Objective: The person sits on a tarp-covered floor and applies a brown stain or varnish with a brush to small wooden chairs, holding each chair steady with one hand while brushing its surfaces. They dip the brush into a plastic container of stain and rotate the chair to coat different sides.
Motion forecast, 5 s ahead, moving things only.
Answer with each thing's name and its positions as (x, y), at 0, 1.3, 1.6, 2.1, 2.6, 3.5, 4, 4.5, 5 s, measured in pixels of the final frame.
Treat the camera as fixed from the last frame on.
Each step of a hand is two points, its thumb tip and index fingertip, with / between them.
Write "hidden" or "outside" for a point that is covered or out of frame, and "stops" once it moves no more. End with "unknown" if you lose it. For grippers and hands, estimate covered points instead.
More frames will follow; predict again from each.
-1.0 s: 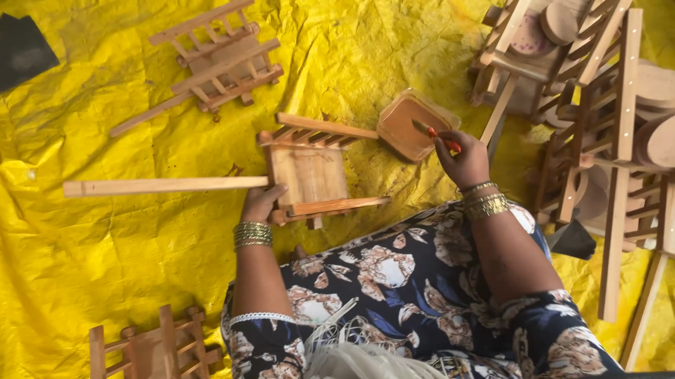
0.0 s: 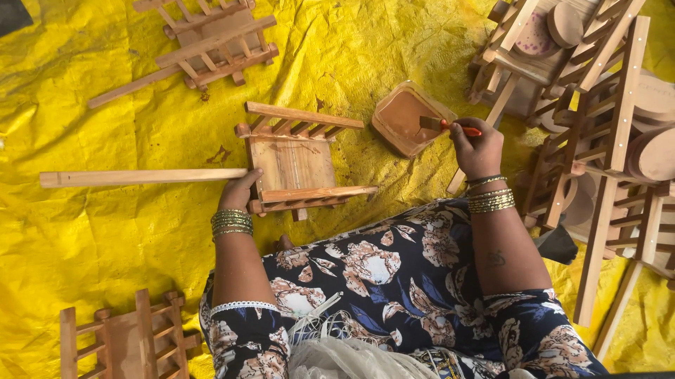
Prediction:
small wooden cart with slatted rails and long pole: (292, 163) (291, 165) (291, 165) (296, 162) (301, 158) (308, 159) (308, 156) (312, 162) (305, 164)
paintbrush with red-orange handle: (447, 125) (473, 138) (470, 130) (449, 147) (296, 160) (286, 160) (305, 140) (305, 159) (332, 156)
left hand: (259, 168)/(261, 175) (262, 172)/(260, 177) (262, 172)/(261, 176) (267, 172)/(264, 169) (260, 157)/(262, 163) (277, 155)/(274, 159) (278, 156)/(273, 158) (277, 159)/(273, 160) (273, 166)/(270, 162)
right hand: (454, 124)/(456, 122) (487, 132)/(489, 135) (481, 129)/(480, 128) (458, 160)/(458, 151) (315, 179)/(310, 167) (310, 180)/(297, 174) (317, 169)/(306, 157) (324, 182)/(318, 171) (345, 173)/(341, 164)

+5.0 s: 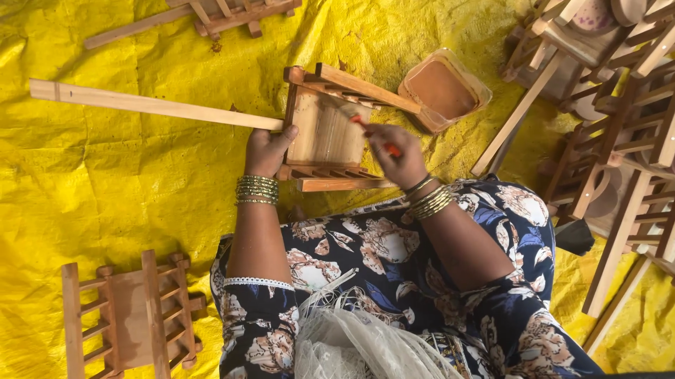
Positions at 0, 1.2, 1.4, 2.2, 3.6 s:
paintbrush with red-orange handle: (361, 122) (369, 133) (373, 134) (380, 134) (384, 140)
left hand: (295, 128)/(290, 124) (292, 135)/(286, 126) (289, 137)/(283, 129) (287, 136)/(279, 127) (278, 128)/(279, 132)
right hand: (373, 141)/(369, 131) (374, 154)/(373, 142) (376, 153)/(375, 138) (386, 150)/(385, 138) (389, 147)/(386, 140)

